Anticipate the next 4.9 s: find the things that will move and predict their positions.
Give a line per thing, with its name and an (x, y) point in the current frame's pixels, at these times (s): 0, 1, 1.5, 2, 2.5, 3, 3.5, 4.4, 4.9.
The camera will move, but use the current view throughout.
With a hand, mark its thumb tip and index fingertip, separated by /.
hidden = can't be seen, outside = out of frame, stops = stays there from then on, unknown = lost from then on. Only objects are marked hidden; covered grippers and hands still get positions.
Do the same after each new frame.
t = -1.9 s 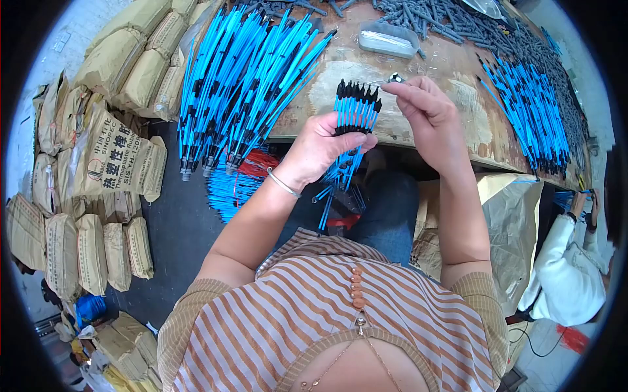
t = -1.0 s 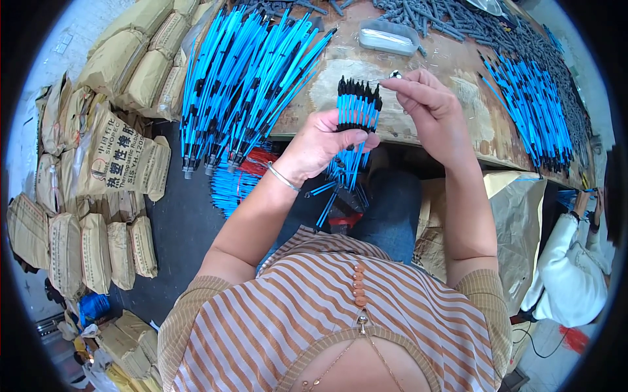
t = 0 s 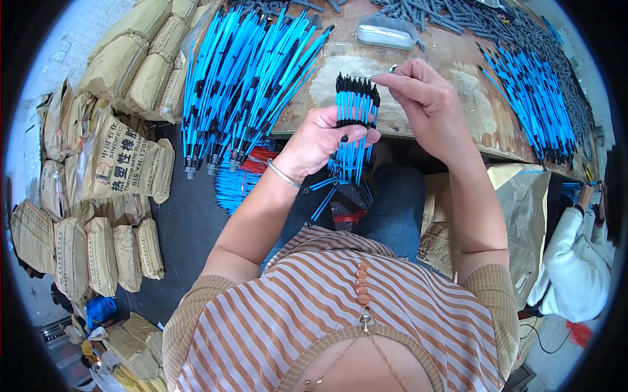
thin metal wire: (365, 78) (365, 79) (366, 80) (364, 80) (367, 80) (368, 80) (368, 83) (359, 85) (357, 89)
right hand: (397, 88)/(378, 75) (401, 90)/(383, 77) (397, 95)/(381, 82) (395, 92)/(380, 80) (398, 93)/(381, 80) (401, 96)/(385, 82) (399, 95)/(383, 80) (397, 93)/(375, 83) (381, 96)/(369, 84)

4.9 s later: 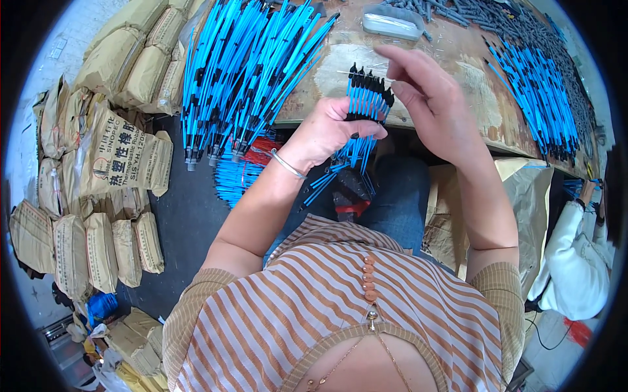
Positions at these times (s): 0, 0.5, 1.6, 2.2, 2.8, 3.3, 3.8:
bundle of blue umbrella ribs with black tips: (365, 118) (366, 116) (354, 125) (359, 125) (362, 122) stops
thin metal wire: (367, 76) hidden (347, 132) (349, 122) (360, 115) stops
left hand: (377, 129)/(386, 119) (380, 123)/(386, 116) (366, 141)/(377, 128) (371, 140)/(381, 128) (374, 136)/(384, 124) stops
right hand: (392, 84)/(379, 72) (422, 84)/(420, 67) (389, 15)/(394, 16) (426, 96)/(426, 87) (427, 112)/(428, 102) (424, 113)/(425, 102) (420, 110)/(421, 97)

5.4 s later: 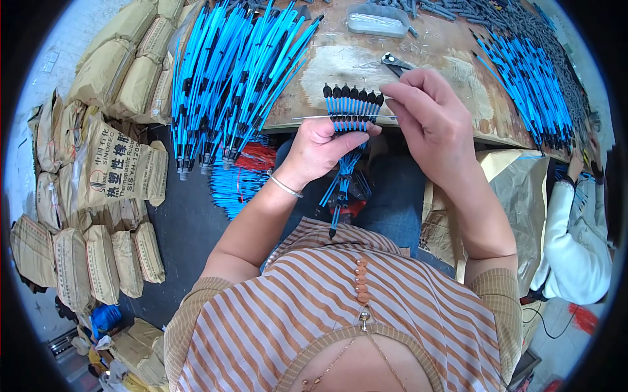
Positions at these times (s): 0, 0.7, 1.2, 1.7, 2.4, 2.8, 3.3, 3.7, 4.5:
bundle of blue umbrella ribs with black tips: (351, 123) (348, 125) (342, 127) (344, 131) (352, 124) (343, 90) (352, 173) (352, 158) (358, 158)
thin metal wire: (346, 117) (343, 119) (338, 123) (341, 128) (345, 116) (343, 168) (337, 248) (335, 239) (343, 232)
thin metal wire: (371, 90) (357, 92) (345, 98) (338, 100) (342, 88) (350, 137) (357, 211) (348, 199) (361, 191)
yellow-handled pliers: (397, 66) (397, 66) (397, 66) (397, 66) (397, 66) (412, 78) (419, 65) stops
left hand: (364, 138)/(373, 126) (362, 139)/(371, 126) (357, 142)/(366, 131) (360, 147)/(367, 131) (364, 137)/(374, 125) (356, 61)/(364, 52) (351, 191)/(364, 174) (344, 193)/(358, 176) (347, 191)/(358, 180)
right hand: (398, 100)/(390, 85) (383, 106)/(366, 82) (382, 117)/(357, 95) (368, 119)/(350, 92) (404, 95)/(404, 83) (422, 89)/(428, 67) (428, 70)/(433, 64) (379, 16)/(381, 14) (389, 24)/(387, 18)

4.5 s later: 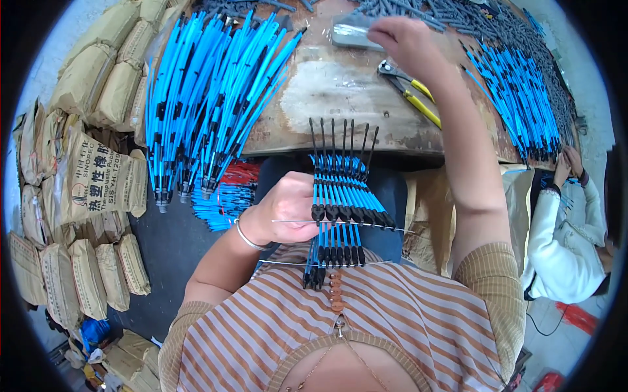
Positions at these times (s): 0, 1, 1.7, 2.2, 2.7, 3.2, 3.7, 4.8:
bundle of blue umbrella ribs with black tips: (341, 189) (340, 189) (334, 183) (329, 175) (328, 172) (330, 176) (329, 173) (329, 171)
thin metal wire: (327, 265) (319, 263) (318, 254) (314, 238) (313, 234) (317, 233) (315, 230) (312, 221)
thin metal wire: (343, 223) (343, 226) (336, 215) (329, 197) (327, 191) (334, 193) (333, 188) (330, 180)
thin metal wire: hidden (378, 124) (364, 112) (355, 106) (333, 101) (354, 109) (346, 105) (337, 98)
left hand: (330, 223)/(340, 212) (329, 227)/(346, 207) (333, 215)/(342, 200) (333, 209)/(342, 199) stops
right hand: (376, 38)/(374, 32) (395, 130)/(388, 122) (381, 118)/(376, 113) (370, 107)/(367, 102) (361, 106)/(342, 94) (384, 111)/(364, 107) (376, 106)/(358, 103) (363, 100)/(341, 96)

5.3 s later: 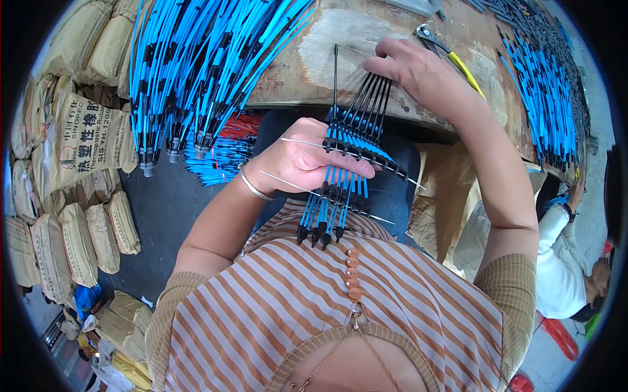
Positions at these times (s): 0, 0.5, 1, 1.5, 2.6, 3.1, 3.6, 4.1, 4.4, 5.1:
bundle of blue umbrella ribs with black tips: (351, 140) (350, 137) (349, 131) (348, 130) (352, 187) (338, 204) (352, 169) (344, 169) (342, 173) (347, 164)
thin metal wire: (329, 199) (323, 192) (323, 185) (322, 183) hidden (335, 210) (351, 140) (342, 143) hidden hidden
thin metal wire: (355, 154) (352, 146) (351, 138) (350, 136) hidden (354, 183) (355, 133) (345, 139) hidden hidden
thin metal wire: (358, 53) (354, 49) (349, 46) hidden hidden hidden hidden hidden (349, 146) (350, 142)
left hand: (348, 181)/(369, 170) (353, 180)/(369, 167) (356, 163)/(369, 152) (353, 161)/(366, 152) (350, 221)/(367, 210) (349, 227)/(358, 222) (362, 187)/(368, 175) (325, 194)/(319, 157) (331, 168)/(337, 146) (322, 160)/(328, 121)
right hand: (397, 71)/(374, 64) (392, 64)/(369, 58) (387, 59)/(364, 54) unknown

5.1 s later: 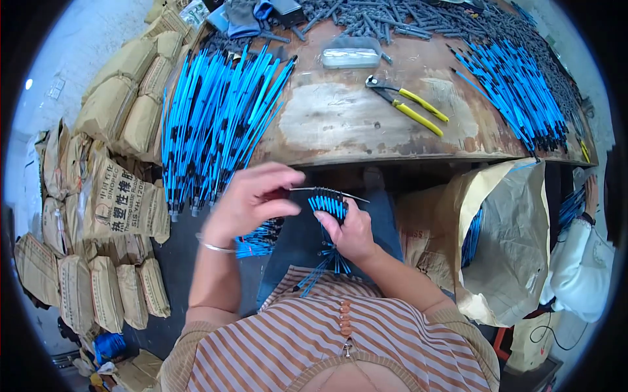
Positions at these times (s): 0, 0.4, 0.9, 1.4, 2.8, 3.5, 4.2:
bundle of blue umbrella ribs with black tips: (330, 209) (331, 204) (332, 203) (328, 206) (323, 199) (320, 195) (316, 197)
thin metal wire: (329, 190) (330, 191) (333, 190) (332, 181) (327, 175) (322, 170) (314, 175)
left hand: (292, 199)/(292, 170) (333, 9)/outside outside (275, 165)/(286, 150) (281, 176)/(288, 150) (294, 184)/(285, 151) (293, 187)/(281, 157)
right hand: (316, 214)/(332, 200) (321, 210)/(334, 193) (322, 209)/(335, 193) (319, 213)/(328, 200) (312, 205)/(325, 193) (308, 202)/(322, 187) (301, 210)/(318, 187)

